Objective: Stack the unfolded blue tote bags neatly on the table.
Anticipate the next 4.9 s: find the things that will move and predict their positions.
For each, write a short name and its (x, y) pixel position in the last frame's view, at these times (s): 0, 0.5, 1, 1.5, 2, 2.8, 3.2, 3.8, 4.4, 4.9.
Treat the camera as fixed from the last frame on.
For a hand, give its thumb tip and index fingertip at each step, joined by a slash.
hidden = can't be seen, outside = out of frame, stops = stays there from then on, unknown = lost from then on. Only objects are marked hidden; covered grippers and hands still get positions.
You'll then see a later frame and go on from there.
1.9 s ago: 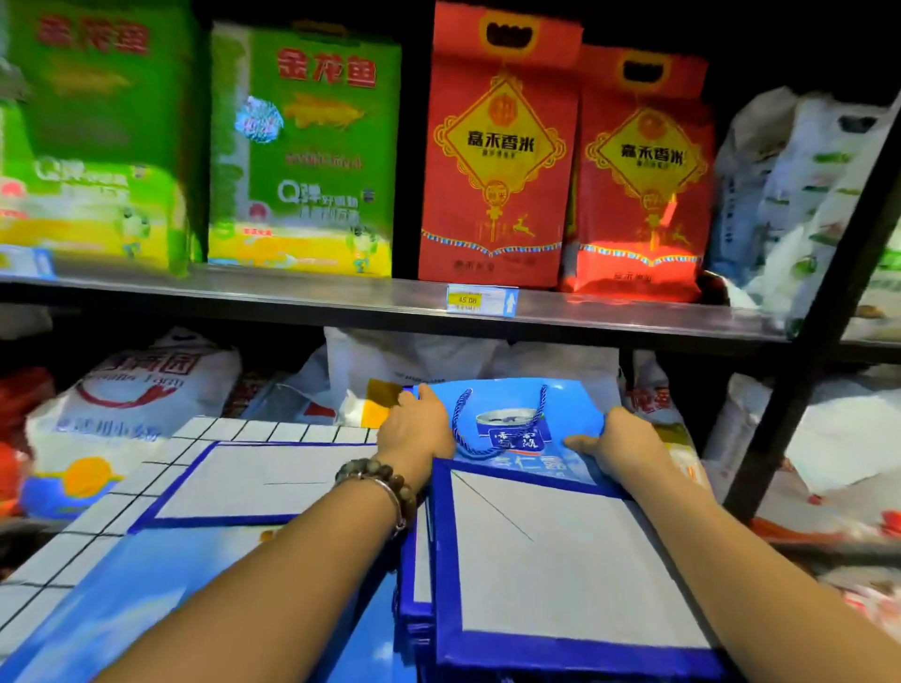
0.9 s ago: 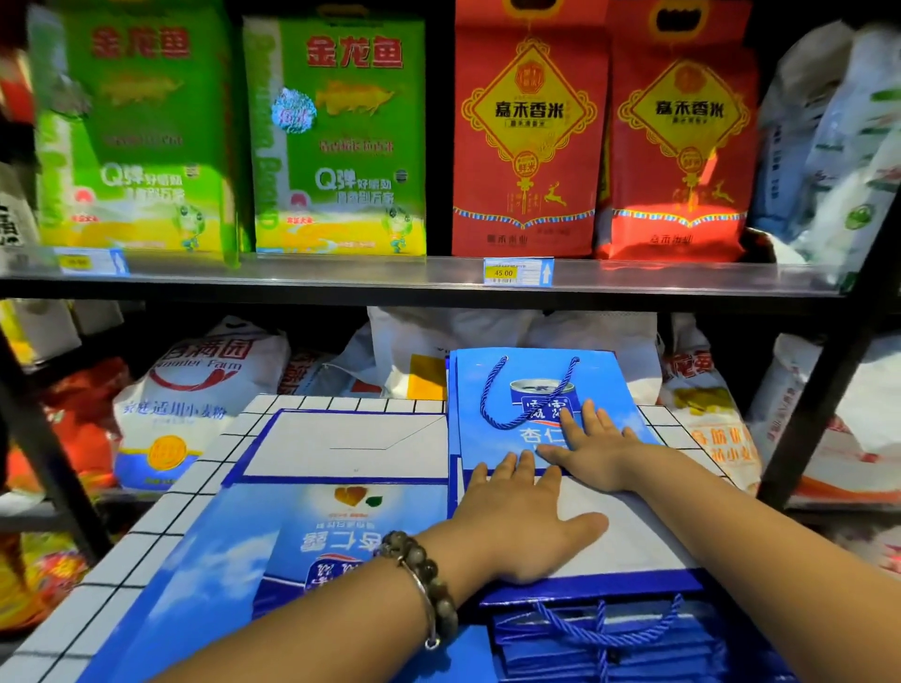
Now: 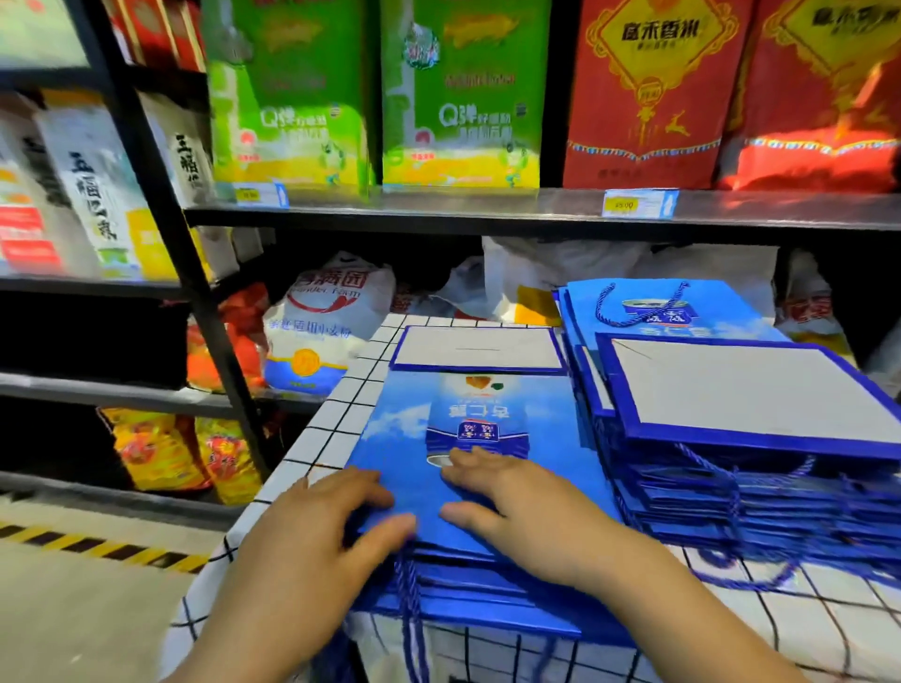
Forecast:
blue paper tote bag with rope handles: (476, 423) (476, 423) (475, 430) (472, 426) (478, 442) (474, 441) stops
left hand: (445, 535)/(418, 490) (399, 485)/(414, 470) (466, 352)/(464, 322) (541, 536)/(529, 479) (495, 608)/(513, 492) (498, 541)/(485, 556) (492, 530)/(480, 547) (522, 551)/(520, 553) (549, 596)/(512, 578) (573, 577)/(528, 538)
right hand: (438, 501)/(431, 454) (436, 500)/(431, 451) (509, 447)/(487, 483) (515, 452)/(497, 456) (546, 541)/(543, 538) (547, 523)/(515, 507) (548, 535)/(497, 510) (550, 531)/(493, 478) (507, 528)/(504, 533) (514, 525)/(493, 510)

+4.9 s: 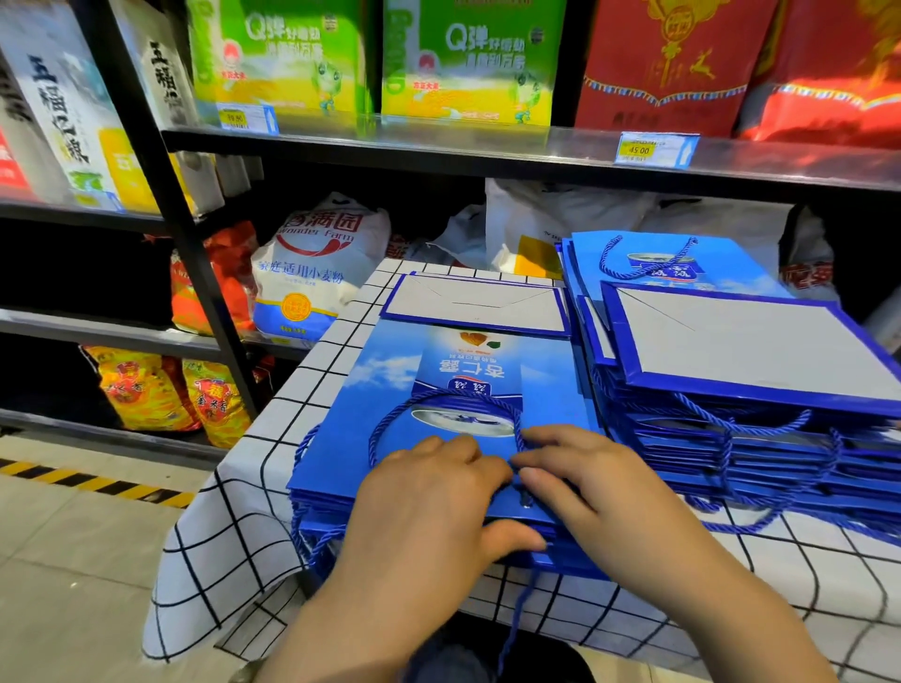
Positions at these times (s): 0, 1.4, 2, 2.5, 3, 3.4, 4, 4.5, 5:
blue paper tote bag with rope handles: (469, 383) (456, 350) (460, 340) (460, 335) (457, 347) (458, 346) (464, 347) stops
left hand: (570, 514)/(524, 478) (453, 501)/(464, 471) (568, 462)/(568, 494) (460, 329)/(492, 363) (387, 362)/(391, 375) (404, 381)/(407, 393) (440, 419)/(439, 414) (447, 392)/(433, 430) (449, 403)/(441, 445)
right hand: (511, 465)/(490, 451) (502, 467)/(517, 420) (543, 355)/(546, 355) (499, 365)/(492, 400) (401, 447)/(401, 403) (407, 438)/(402, 407) (435, 384)/(433, 380) (452, 426)/(471, 442) (453, 438)/(459, 457)

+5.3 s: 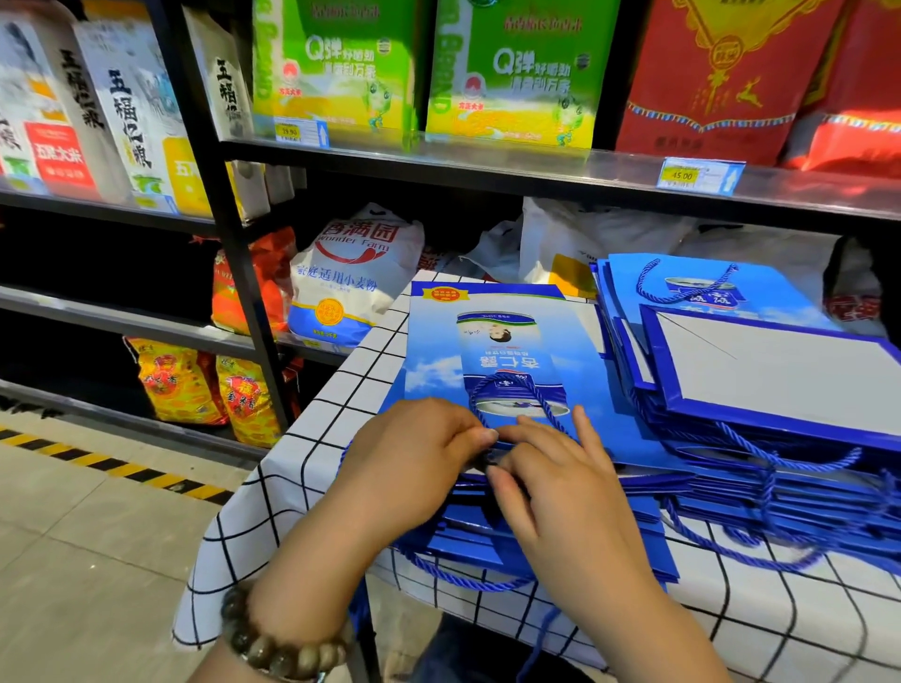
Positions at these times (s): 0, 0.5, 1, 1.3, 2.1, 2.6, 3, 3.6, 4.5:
blue paper tote bag with rope handles: (507, 366) (509, 368) (511, 384) (515, 382) (567, 123) (871, 207) (753, 342) (746, 334) (746, 334)
left hand: (492, 420)/(480, 454) (500, 403)/(477, 432) (430, 390)/(452, 418) (380, 399)/(404, 402) (426, 109)/(394, 58) (762, 144)/(681, 61) (686, 302)/(644, 293) (727, 346)/(694, 321) (626, 373)/(626, 326)
right hand: (497, 462)/(497, 480) (473, 485)/(506, 503) (475, 490)/(488, 474) (534, 440)/(527, 429) (625, 273)/(651, 234) outside (784, 325)/(829, 339) (719, 346)/(717, 328) (658, 308)/(647, 274)

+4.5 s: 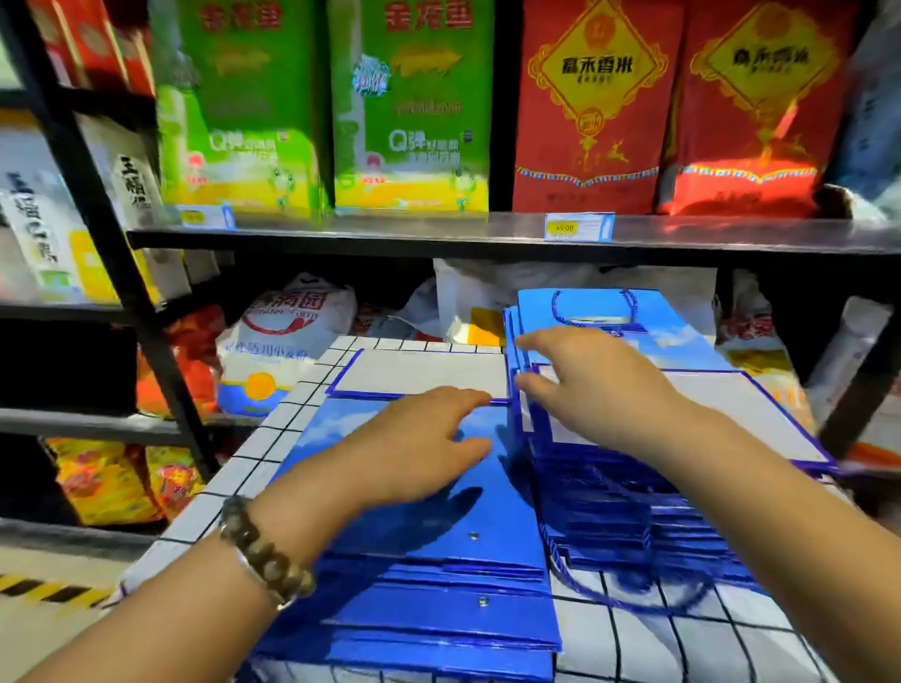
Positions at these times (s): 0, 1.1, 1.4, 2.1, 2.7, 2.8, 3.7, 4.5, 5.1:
blue paper tote bag with rope handles: (394, 437) (394, 437) (397, 488) (399, 482) (388, 483) (390, 483) (393, 486) (394, 486) (393, 478)
left hand: (495, 428)/(499, 379) (249, 571)/(273, 576) (377, 500)/(398, 461) (452, 563)/(442, 598) (451, 571)/(436, 539) (459, 637)/(458, 548) (390, 633)/(406, 548) (391, 611)/(400, 585) (423, 580)/(414, 601)
right hand: (516, 360)/(510, 327) (331, 677)/(368, 511) (406, 581)/(361, 570) (434, 436)/(433, 502) (446, 560)/(435, 575) (442, 576)/(435, 580) (447, 585)/(447, 589) (444, 578)/(437, 566) (438, 567)/(427, 583)

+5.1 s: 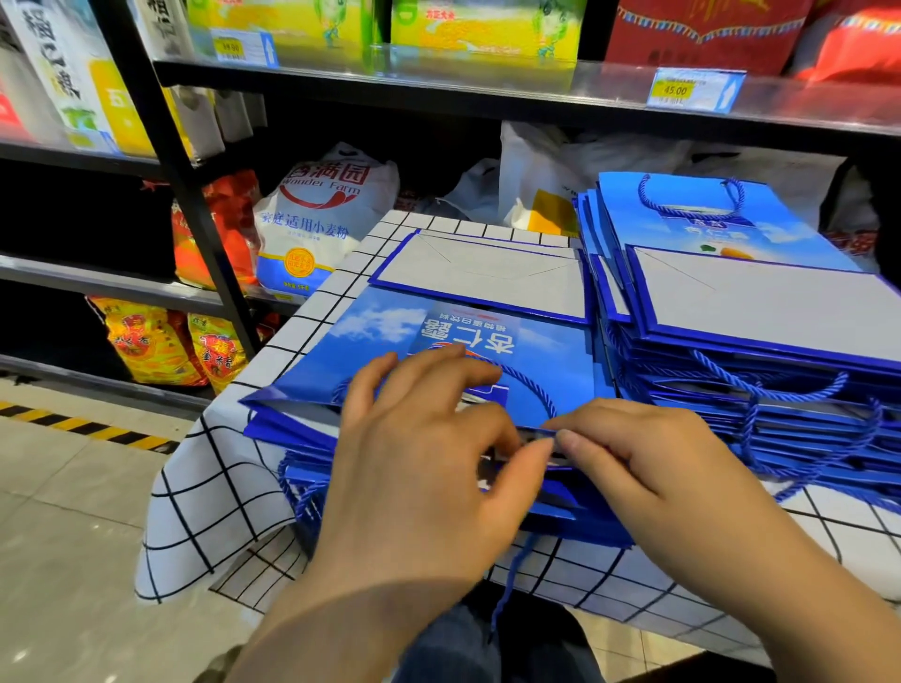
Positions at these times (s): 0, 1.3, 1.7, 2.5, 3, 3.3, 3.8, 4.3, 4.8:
blue paper tote bag with rope handles: (465, 352) (461, 359) (460, 356) (499, 199) (470, 326) (476, 328) (484, 325) (491, 335) (469, 324)
left hand: (541, 435)/(518, 457) (546, 500)/(515, 478) (586, 459)/(550, 411) unknown
right hand: (552, 427)/(523, 445) (529, 405)/(532, 415) (648, 375)/(638, 365) (466, 451)/(452, 340) (508, 440)/(469, 389) (567, 445)/(566, 401) (604, 353)/(619, 290) (482, 392)/(497, 422) (448, 355)/(451, 355)

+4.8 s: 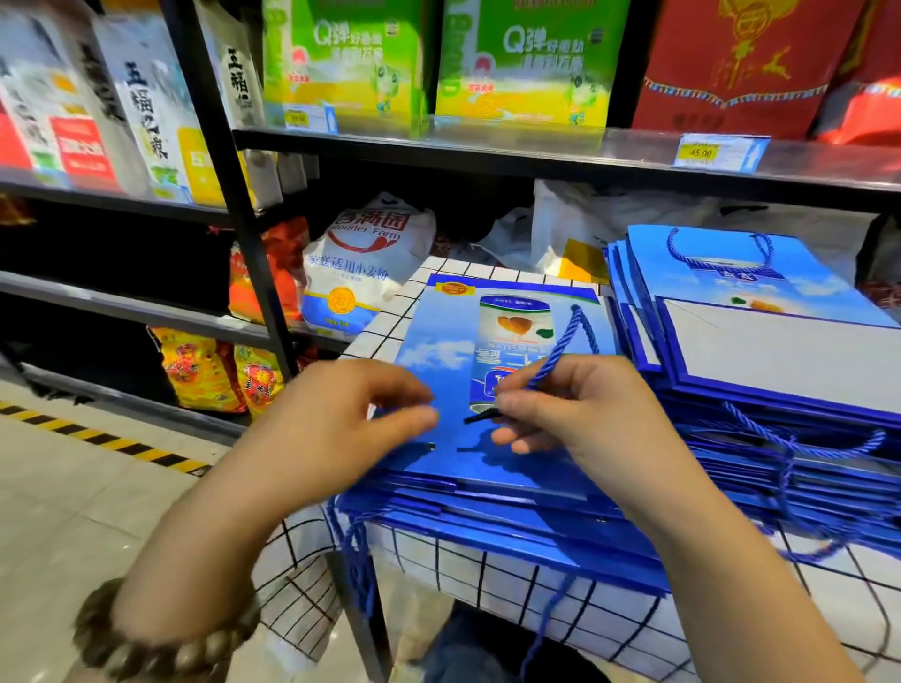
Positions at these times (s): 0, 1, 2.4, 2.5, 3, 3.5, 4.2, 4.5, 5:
blue paper tote bag with rope handles: (507, 369) (504, 370) (510, 370) (509, 369) (508, 371) (512, 383) (502, 366) (514, 220) (716, 214)
left hand: (452, 410)/(444, 411) (427, 474)/(426, 421) (426, 437)/(420, 453) (428, 448)/(420, 461) (435, 464)/(440, 452) (452, 473)/(452, 448) (447, 397)/(419, 370) (385, 128)/(355, 124) (642, 17)/outside
right hand: (490, 398)/(494, 399) (437, 404)/(434, 405) (458, 422)/(440, 422) (456, 423)/(446, 425) (462, 379)/(477, 399) (449, 503)/(435, 428) (725, 379)/(756, 268) (618, 264)/(653, 232) (896, 32)/(887, 37)

